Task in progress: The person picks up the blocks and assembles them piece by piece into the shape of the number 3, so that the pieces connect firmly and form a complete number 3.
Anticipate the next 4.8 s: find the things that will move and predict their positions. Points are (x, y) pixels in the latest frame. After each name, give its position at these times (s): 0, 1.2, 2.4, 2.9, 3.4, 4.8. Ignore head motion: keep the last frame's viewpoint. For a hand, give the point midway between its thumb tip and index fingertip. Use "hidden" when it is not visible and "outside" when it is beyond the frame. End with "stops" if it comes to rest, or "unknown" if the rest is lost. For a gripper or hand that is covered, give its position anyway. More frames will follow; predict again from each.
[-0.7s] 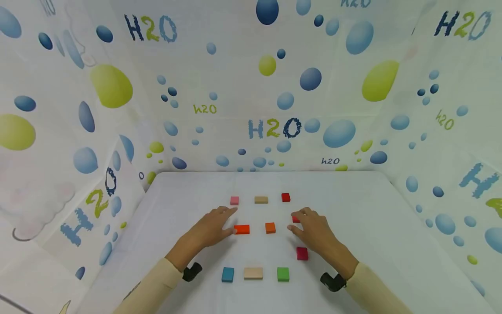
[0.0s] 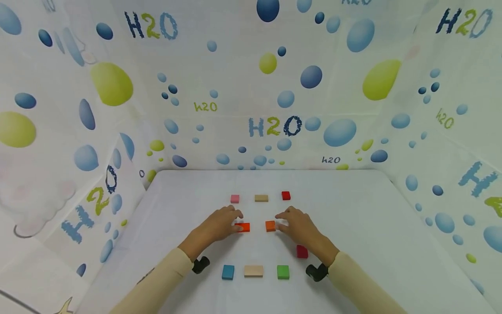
long orange block: (242, 228) (247, 226) (257, 226) stops
left hand: (237, 226) (242, 227) (250, 227) stops

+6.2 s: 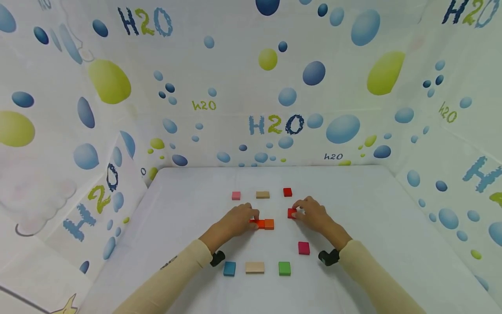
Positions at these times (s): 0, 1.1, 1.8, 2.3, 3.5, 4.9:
light red square block: (292, 213) (277, 214) stops
right hand: (287, 212) (271, 214) (272, 214) (270, 215) (274, 211) (283, 193)

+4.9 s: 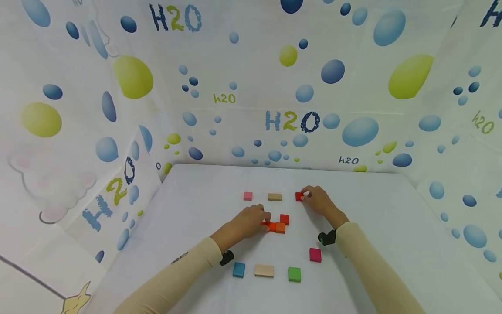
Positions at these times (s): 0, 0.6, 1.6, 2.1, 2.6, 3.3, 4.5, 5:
deep red square block: (300, 196) (292, 206) (285, 207) stops
right hand: (296, 196) (288, 204) (282, 205) (281, 206) (280, 199) (274, 193) (269, 198) (267, 202)

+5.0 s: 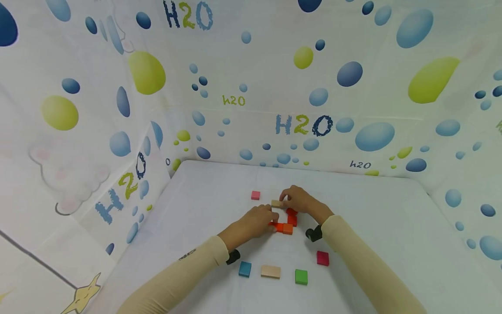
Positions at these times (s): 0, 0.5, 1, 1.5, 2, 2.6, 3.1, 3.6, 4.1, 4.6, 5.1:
right hand: (275, 204) (276, 205) (275, 206) (276, 207) (275, 207) (278, 203) (276, 199) (264, 191) (253, 191) (251, 194) (252, 195)

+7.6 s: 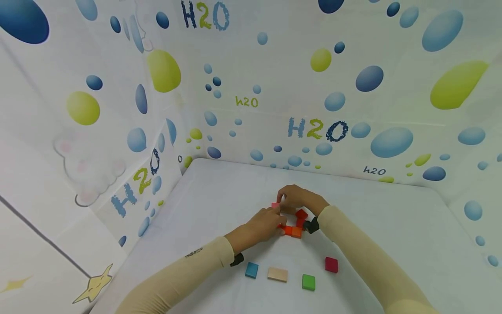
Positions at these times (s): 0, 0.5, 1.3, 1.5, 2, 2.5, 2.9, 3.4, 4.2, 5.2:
magenta square block: (331, 264) (331, 264) (331, 264) (331, 264) (331, 264) (331, 264) (331, 264) (331, 265) (311, 251) (302, 244)
right hand: (272, 206) (274, 202) (272, 206) (273, 205) (288, 201) (317, 231) (328, 259) (329, 267) (309, 252) (299, 246)

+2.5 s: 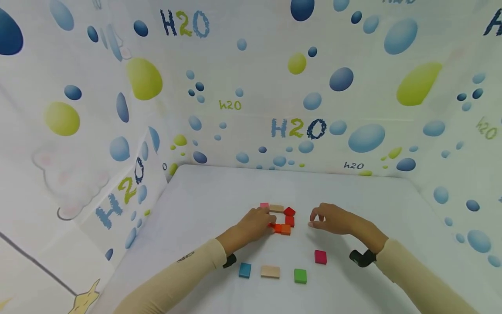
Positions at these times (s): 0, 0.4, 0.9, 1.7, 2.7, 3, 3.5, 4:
magenta square block: (320, 256) (320, 256) (320, 257) (300, 245) (291, 240) stops
right hand: (304, 226) (316, 251) (317, 258) (298, 246) (288, 242) stops

